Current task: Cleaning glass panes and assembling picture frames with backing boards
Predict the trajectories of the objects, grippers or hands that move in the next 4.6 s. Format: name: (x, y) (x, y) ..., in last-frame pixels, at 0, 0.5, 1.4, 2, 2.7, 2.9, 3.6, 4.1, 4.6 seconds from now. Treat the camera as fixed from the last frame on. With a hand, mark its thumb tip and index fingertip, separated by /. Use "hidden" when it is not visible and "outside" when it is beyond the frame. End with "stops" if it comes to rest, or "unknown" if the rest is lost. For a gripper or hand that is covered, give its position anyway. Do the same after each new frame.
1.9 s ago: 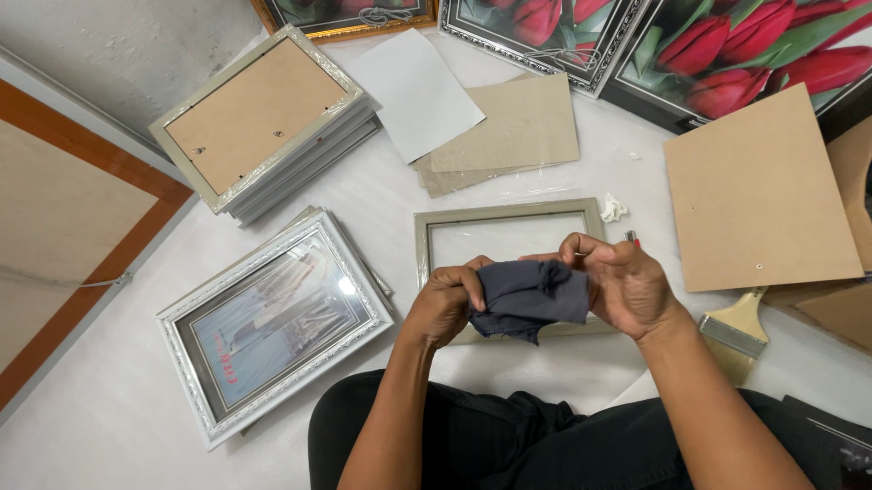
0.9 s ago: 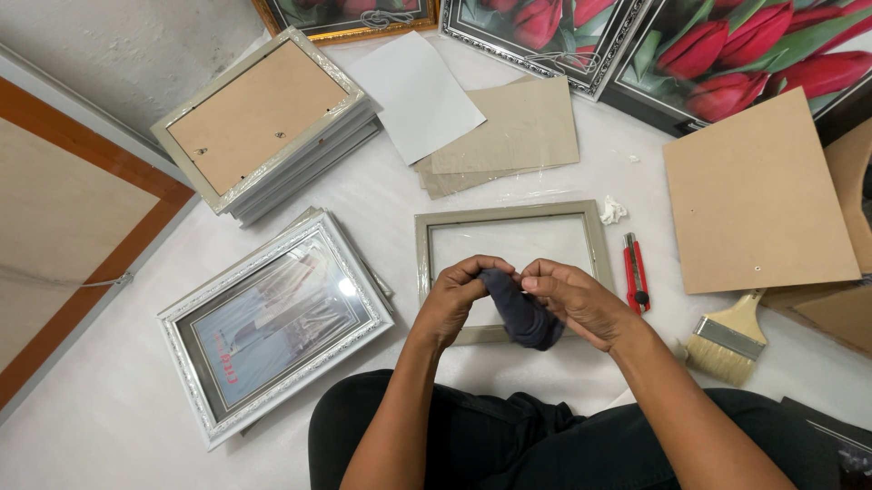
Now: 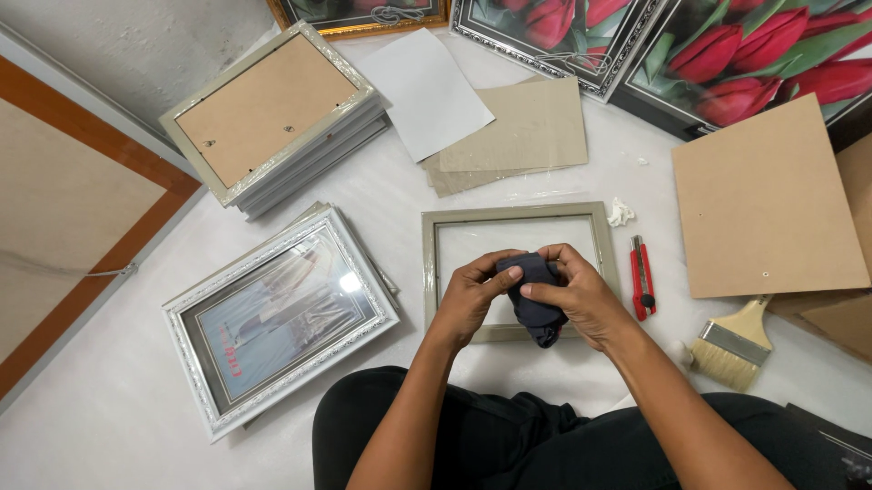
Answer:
dark grey cleaning cloth: (534, 295) (524, 293) (454, 242) (577, 279) (577, 254) (557, 259) (490, 249) (585, 288) (557, 280)
left hand: (523, 270)/(524, 252) (493, 253)/(490, 232) (431, 278)/(428, 253) (435, 278)/(425, 252) (435, 282)/(423, 253) (435, 280)/(424, 252) (426, 280)/(422, 252) (427, 280)/(420, 254) (435, 274)/(411, 245)
right hand: (516, 294)/(530, 261) (509, 289)/(512, 283) (473, 244)/(454, 229) (599, 296)/(588, 277) (580, 244)/(592, 243) (561, 251)/(571, 250) (501, 267)/(505, 237) (578, 277)/(592, 286) (550, 276)/(566, 271)

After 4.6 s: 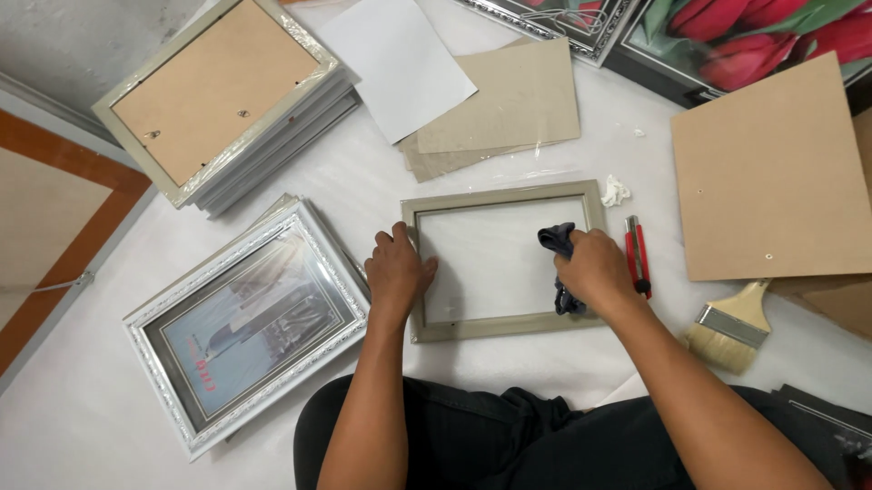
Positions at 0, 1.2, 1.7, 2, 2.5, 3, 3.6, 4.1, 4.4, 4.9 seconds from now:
dark grey cleaning cloth: (563, 263) (542, 273) (497, 282) (531, 291) (468, 283) (537, 288) (414, 290) (554, 289) (497, 290) (492, 282)
left hand: (431, 264)/(404, 231) (555, 294)/(569, 276) (497, 288)/(493, 273) (548, 293)/(549, 277) (487, 291)/(498, 279) (548, 291)/(562, 277) (428, 305)/(442, 287) (559, 286)/(562, 271) (501, 278)/(491, 263) (490, 265)/(477, 260)
right hand: (555, 260)/(572, 252) (631, 215)/(622, 182) (614, 231)/(602, 204) (620, 237)/(605, 214) (619, 232)/(604, 205) (615, 227)/(603, 206) (610, 231)/(599, 209) (605, 225)/(599, 207) (604, 226)/(598, 208) (608, 220)/(606, 204)

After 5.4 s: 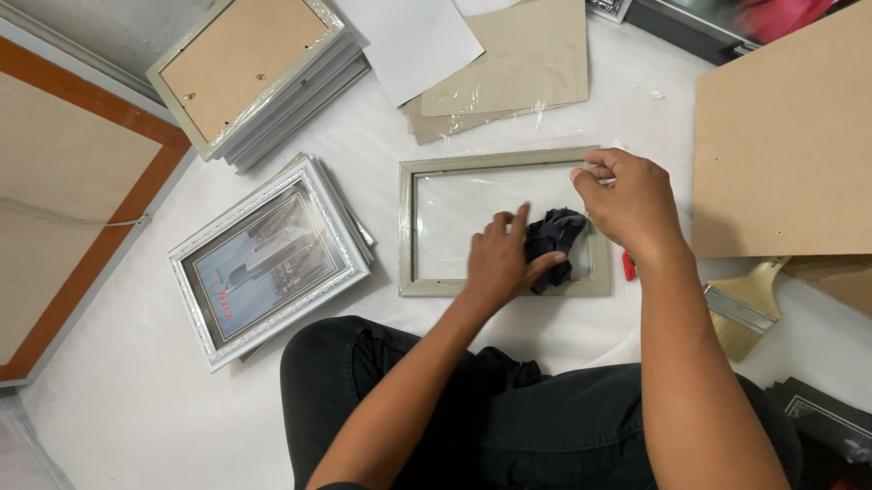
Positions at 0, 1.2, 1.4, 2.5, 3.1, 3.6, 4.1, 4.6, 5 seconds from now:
dark grey cleaning cloth: (553, 246) (547, 250) (547, 250) (569, 177) (553, 235) (437, 251) (550, 217) (576, 183) (495, 190)
left hand: (565, 254)/(524, 207) (377, 209)/(374, 215) (377, 203)/(378, 216) (565, 204)/(570, 171) (549, 254)/(554, 231) (432, 256)/(428, 242) (557, 231)/(551, 206) (583, 198)/(570, 169) (498, 200)/(486, 175)
right hand: (581, 178)/(589, 164) (570, 197)/(580, 183) (570, 199)/(582, 185) (635, 156)/(641, 146) (616, 168)/(619, 158) (591, 191)/(601, 178) (583, 174)/(590, 163) (625, 150)/(625, 141) (622, 157)/(623, 147)

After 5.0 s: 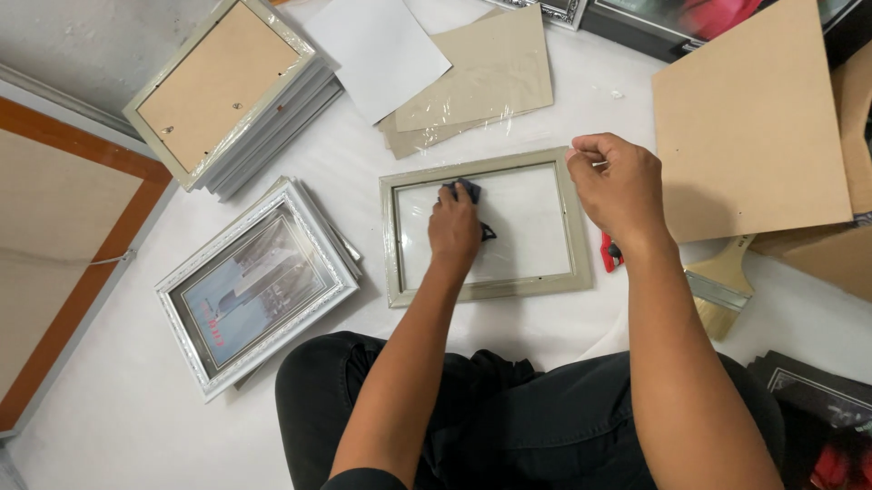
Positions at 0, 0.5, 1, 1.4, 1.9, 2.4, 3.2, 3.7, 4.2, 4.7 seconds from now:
dark grey cleaning cloth: (466, 201) (418, 208) (543, 192) (513, 206) (460, 245) (471, 247) (508, 211) (511, 218) (466, 285) (467, 279)
left hand: (470, 211)/(457, 188) (426, 211)/(405, 197) (555, 203)/(536, 179) (521, 218)/(504, 193) (466, 255)/(452, 229) (475, 248)/(460, 235) (507, 221)/(499, 213) (511, 227)/(499, 200) (467, 292)/(464, 265) (471, 282)/(465, 258)
right hand: (574, 160)/(575, 151) (581, 157)/(577, 145) (590, 139)/(582, 129) (589, 147)/(580, 137) (584, 224)/(580, 209) (708, 475)/(743, 436) (723, 460)/(724, 459) (718, 434)/(753, 435) (597, 350)/(578, 320) (565, 310)/(552, 282)

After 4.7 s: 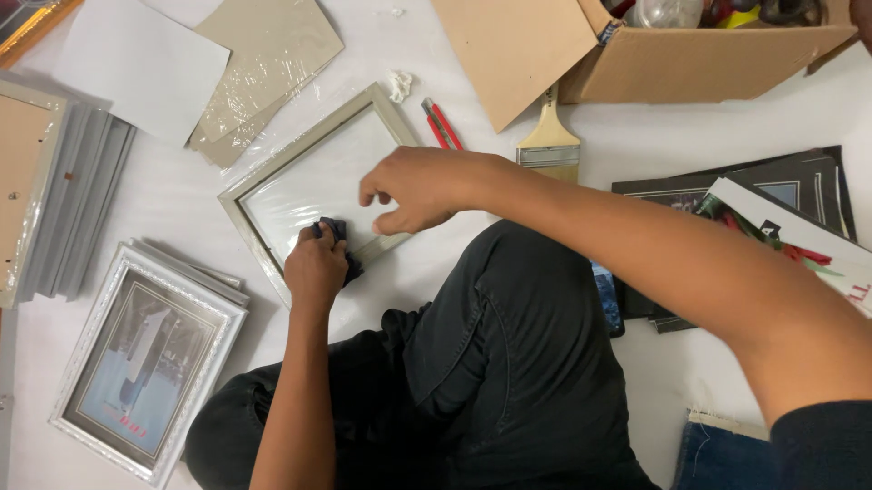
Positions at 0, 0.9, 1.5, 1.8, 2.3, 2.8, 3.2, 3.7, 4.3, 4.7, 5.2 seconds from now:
dark grey cleaning cloth: (335, 245) (319, 159) (324, 144) (329, 139) (330, 137) (330, 135) (332, 135) (333, 136) (331, 136) (347, 166) (355, 207)
left hand: (343, 245)/(328, 227) (340, 173)/(323, 143) (345, 140)/(327, 117) (348, 139)/(336, 119) (348, 135)/(338, 114) (349, 132)/(337, 114) (351, 133)/(338, 114) (350, 133)/(339, 115) (350, 134)/(338, 116) (369, 166)/(358, 150) (370, 209)/(374, 191)
right hand: (382, 226)/(371, 207) (310, 32)/(298, 29) (332, 2)/outside outside outside outside outside outside outside outside (346, 34)/(344, 35)

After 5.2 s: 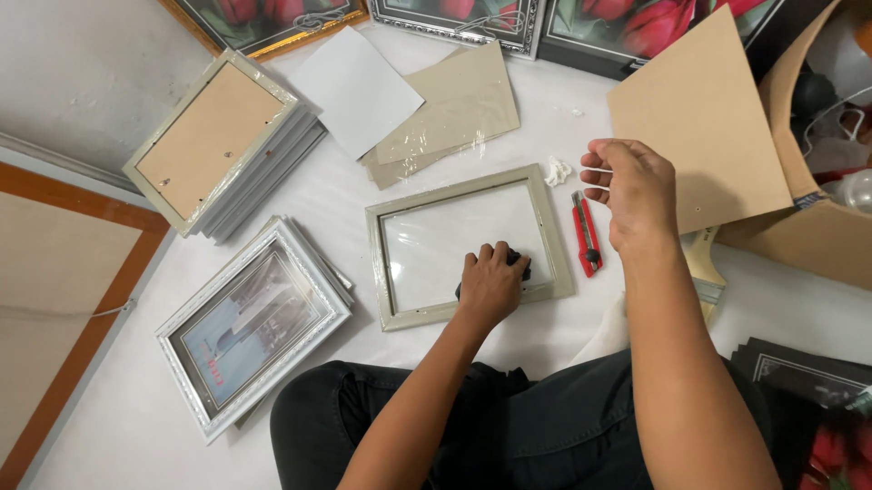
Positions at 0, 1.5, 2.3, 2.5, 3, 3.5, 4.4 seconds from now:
dark grey cleaning cloth: (501, 268) (510, 276) (499, 225) (494, 266) (450, 282) (485, 215) (466, 223)
left hand: (516, 276)/(523, 261) (523, 287)/(529, 267) (509, 233)/(513, 214) (502, 276)/(513, 256) (437, 257)/(446, 242) (366, 246)/(347, 230) (368, 247)/(359, 225)
right hand: (601, 149)/(595, 148) (586, 152)/(577, 151) (587, 138)/(578, 138) (567, 153)/(561, 149) (450, 254)/(465, 242) (488, 231)/(482, 210) (470, 244)/(458, 230)

